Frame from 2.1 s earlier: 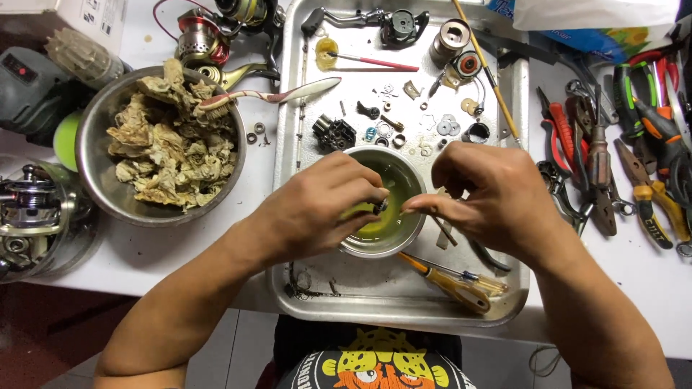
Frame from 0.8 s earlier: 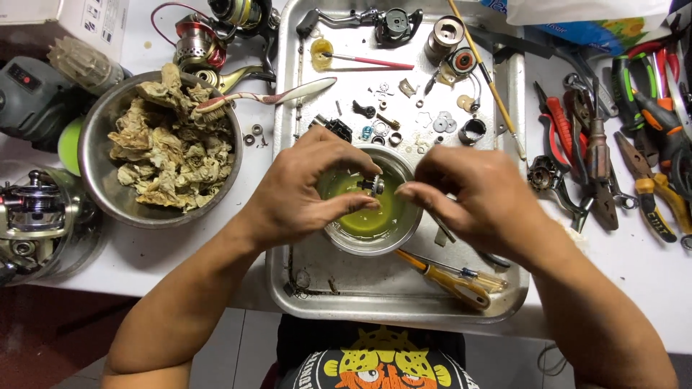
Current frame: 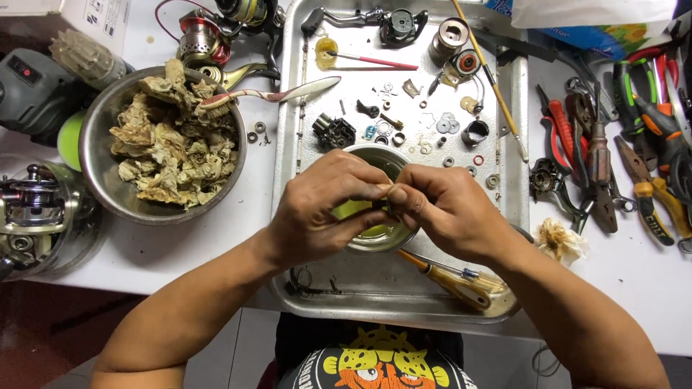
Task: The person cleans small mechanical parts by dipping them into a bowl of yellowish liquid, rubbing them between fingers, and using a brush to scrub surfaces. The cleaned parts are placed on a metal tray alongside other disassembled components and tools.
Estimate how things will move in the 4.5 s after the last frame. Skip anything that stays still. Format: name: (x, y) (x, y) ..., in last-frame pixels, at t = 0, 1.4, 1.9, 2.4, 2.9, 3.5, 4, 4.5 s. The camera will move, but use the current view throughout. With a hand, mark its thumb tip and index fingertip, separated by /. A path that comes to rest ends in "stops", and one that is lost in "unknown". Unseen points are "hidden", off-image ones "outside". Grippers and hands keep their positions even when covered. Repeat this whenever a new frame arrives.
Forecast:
left hand: (393, 219)/(384, 196) (381, 219)/(374, 194) (385, 221)/(381, 190) (381, 215)/(384, 181) (384, 219)/(386, 185) (379, 220)/(394, 183) (386, 217)/(400, 176) (385, 224)/(398, 185)
right hand: (389, 193)/(402, 218) (388, 211)/(389, 216) (382, 219)/(400, 214) (390, 213)/(414, 194) (392, 213)/(413, 181) (401, 210)/(408, 224) (387, 216)/(413, 210) (393, 227)/(426, 205)

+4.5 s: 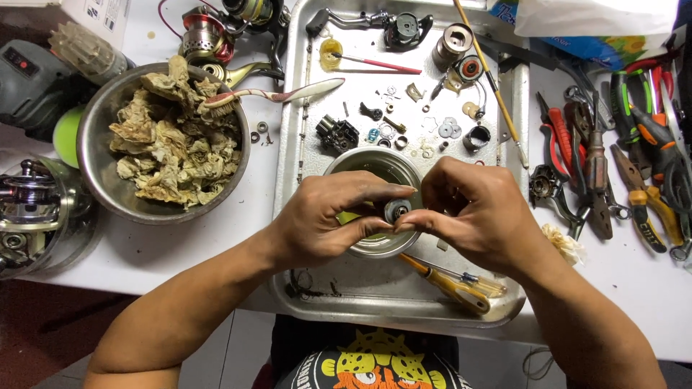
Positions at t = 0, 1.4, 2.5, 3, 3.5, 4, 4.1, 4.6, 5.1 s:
left hand: (391, 226)/(407, 188) (389, 234)/(401, 195) (392, 216)/(392, 200) (391, 218)/(391, 200) (389, 215)/(389, 197) (391, 220)/(394, 207) stops
right hand: (398, 229)/(432, 208) (407, 222)/(419, 197) (402, 208)/(401, 215) (402, 203)/(403, 221) (397, 206)/(397, 213) (389, 221)/(403, 213) (390, 222)/(409, 231) (388, 218)/(407, 222) (384, 222)/(405, 215)

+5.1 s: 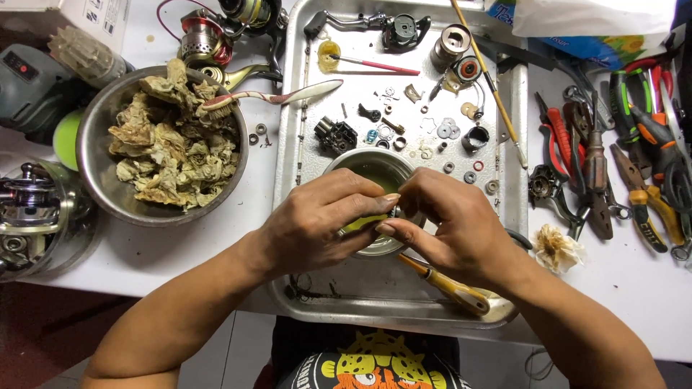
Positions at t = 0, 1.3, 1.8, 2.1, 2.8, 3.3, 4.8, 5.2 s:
left hand: (391, 220)/(392, 210) (386, 214)/(392, 211) (385, 214)/(389, 203) (389, 215)/(390, 204) (388, 216)/(389, 203) (386, 219)/(388, 198) (362, 206)/(366, 204) (364, 213)/(361, 200)
right hand: (383, 223)/(404, 216) (385, 221)/(402, 233) (383, 249)/(402, 234) (382, 231)/(400, 227) (376, 269)/(400, 221) (378, 289)/(396, 250) (409, 226)/(435, 201) (411, 225)/(439, 196)

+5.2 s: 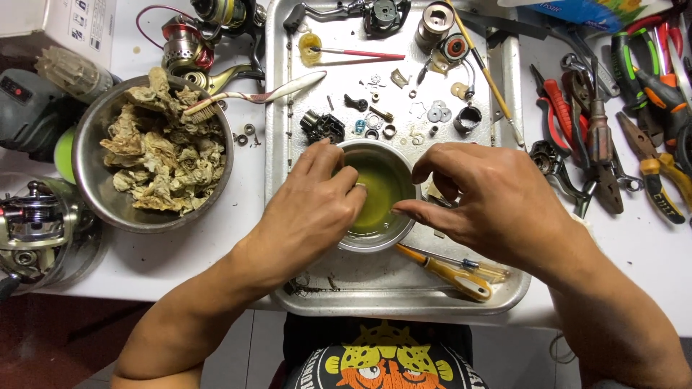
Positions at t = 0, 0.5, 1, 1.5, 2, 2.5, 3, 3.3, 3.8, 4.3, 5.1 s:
small round metal gear with shaft: hidden hidden (376, 187) (377, 190) (372, 191) (373, 193) (373, 194) (371, 194) (371, 195) (368, 193) (357, 186)
left hand: (354, 204)/(350, 192) (350, 197)/(347, 198) (377, 203)/(383, 169) (377, 204)/(376, 178) (371, 202)/(367, 182) (371, 204)/(365, 183) (371, 204)/(367, 183) (369, 204)/(366, 184) (369, 207)/(366, 184) (365, 210)/(361, 185) (348, 203)/(349, 170)
right hand: (398, 212)/(425, 180) (400, 214)/(424, 180) (403, 205)/(421, 182) (371, 210)/(405, 205) (370, 212)/(389, 195) (365, 240)/(394, 220) (365, 262)/(390, 228) (366, 252)/(395, 223) (366, 255)/(389, 216) (367, 256)/(389, 234) (385, 223)/(407, 173)

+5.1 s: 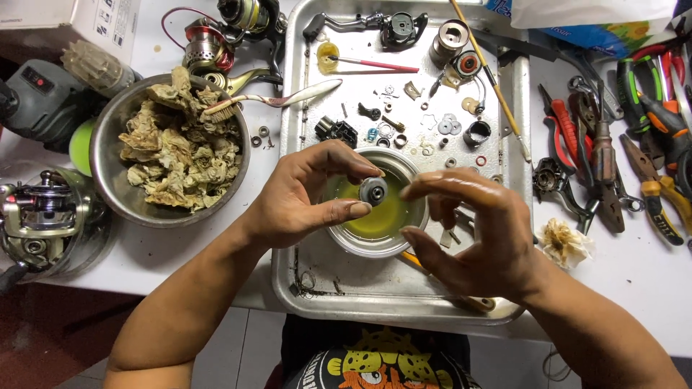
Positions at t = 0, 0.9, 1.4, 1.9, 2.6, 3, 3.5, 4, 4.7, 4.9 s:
small round metal gear with shaft: (374, 191) hidden hidden (379, 193) (382, 201) (375, 200) (375, 198) (377, 206) (380, 213) (381, 212)
small piece of sandpaper: (447, 192) (447, 192) (447, 192) hidden hidden hidden hidden (452, 175) (459, 186) (449, 192)
left hand: (364, 208)/(367, 176) (363, 205)/(366, 188) (364, 203)/(369, 191) (370, 205)/(374, 185) (372, 212)/(382, 189) (377, 215)/(379, 186) (373, 211)/(374, 187) (377, 215)/(378, 199) stops
right hand: (401, 229)/(427, 181) (415, 187)/(430, 155) (417, 185)/(430, 156) (390, 217)/(395, 187) (388, 222)/(398, 200) (424, 193)/(429, 177) (440, 215)/(451, 200) (469, 175)/(466, 178) (466, 189)/(488, 194) (439, 214)/(458, 215)

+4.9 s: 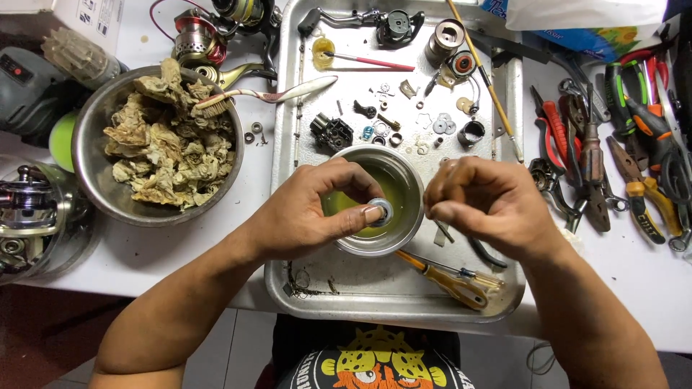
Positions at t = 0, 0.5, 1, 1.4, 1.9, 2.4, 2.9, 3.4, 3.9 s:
small piece of sandpaper: (447, 191) (421, 205) (396, 218) (396, 217) (396, 217) (397, 218) stops
left hand: (377, 214)/(381, 200) (382, 206)/(387, 196) (388, 213)/(389, 206) (389, 213)/(388, 206) (387, 215)/(388, 205) (388, 216)/(389, 206) stops
right hand: (438, 213)/(456, 215) (419, 218)/(417, 199) (404, 220)/(414, 212) (407, 219)/(411, 211) (405, 221)/(413, 207) (401, 226)/(406, 210) (405, 223)/(414, 198) (402, 231)/(409, 211) (403, 228)/(410, 205)

